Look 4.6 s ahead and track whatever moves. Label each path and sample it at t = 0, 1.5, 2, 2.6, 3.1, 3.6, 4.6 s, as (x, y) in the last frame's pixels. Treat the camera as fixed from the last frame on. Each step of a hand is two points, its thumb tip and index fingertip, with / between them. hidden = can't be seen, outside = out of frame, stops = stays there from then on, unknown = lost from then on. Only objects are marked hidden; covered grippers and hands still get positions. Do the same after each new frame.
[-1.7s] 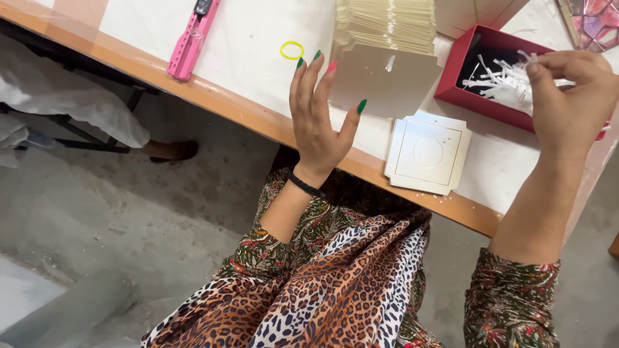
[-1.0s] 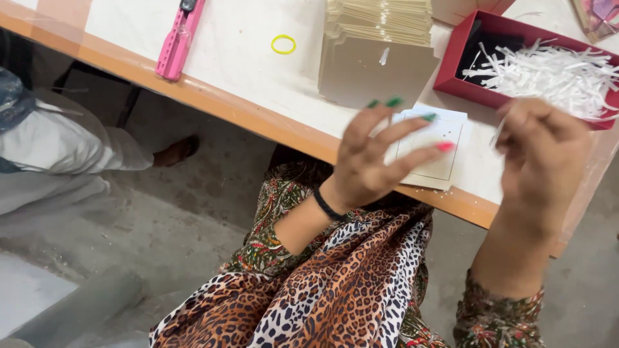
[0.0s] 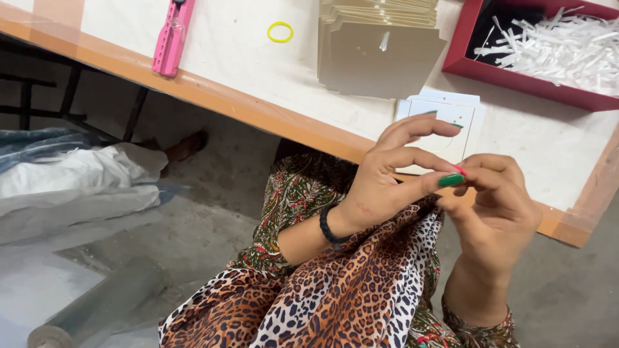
cream notched card: (440, 135) (431, 142) (453, 156) (472, 155) (497, 165) (494, 170) (479, 130)
short white ribbon strip: hidden (450, 107) (484, 165) (489, 168) (490, 173) (492, 178) (492, 202)
left hand: (447, 185)/(448, 178) (391, 120)/(397, 86) (426, 138)/(432, 114) (446, 140)/(448, 122) (454, 176)/(457, 166) (449, 173)/(460, 153) (444, 206)/(462, 199)
right hand: (446, 187)/(459, 168) (452, 113)/(456, 111) (481, 163)/(489, 164) (488, 171)/(494, 173) (462, 172)/(477, 172) (496, 182)/(496, 183) (502, 200)/(498, 187)

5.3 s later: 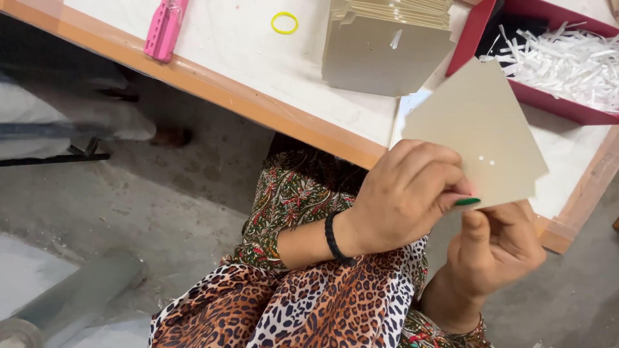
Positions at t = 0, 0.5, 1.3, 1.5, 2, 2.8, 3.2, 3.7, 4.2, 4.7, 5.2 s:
cream notched card: (474, 137) (485, 172) (475, 146) (461, 143) (439, 135) (400, 57) (400, 72) (411, 81) (544, 19) (471, 148) (458, 176)
short white ribbon strip: (478, 205) (462, 201) (466, 209) (466, 208) (458, 196) (428, 114) (414, 76) (417, 75) (600, 17) hidden hidden
left hand: (463, 194)/(457, 181) (448, 190)/(442, 182) (453, 199)/(446, 189) (454, 199)/(444, 189) (440, 187)/(432, 179) (396, 71)/outside (385, 75)/(369, 40) (369, 84)/(371, 80) (377, 60)/(335, 19) (421, 158)/(432, 112) (433, 211)/(437, 200)
right hand: (471, 207)/(475, 197) (479, 210)/(476, 209) (458, 214)/(469, 209) (460, 212)/(469, 208) (455, 194)/(465, 192) (426, 24)/(433, 24) (453, 69)/(448, 51) (465, 48)/(468, 25) (596, 74)/(617, 76) (526, 161)/(545, 171) (504, 199)/(505, 204)

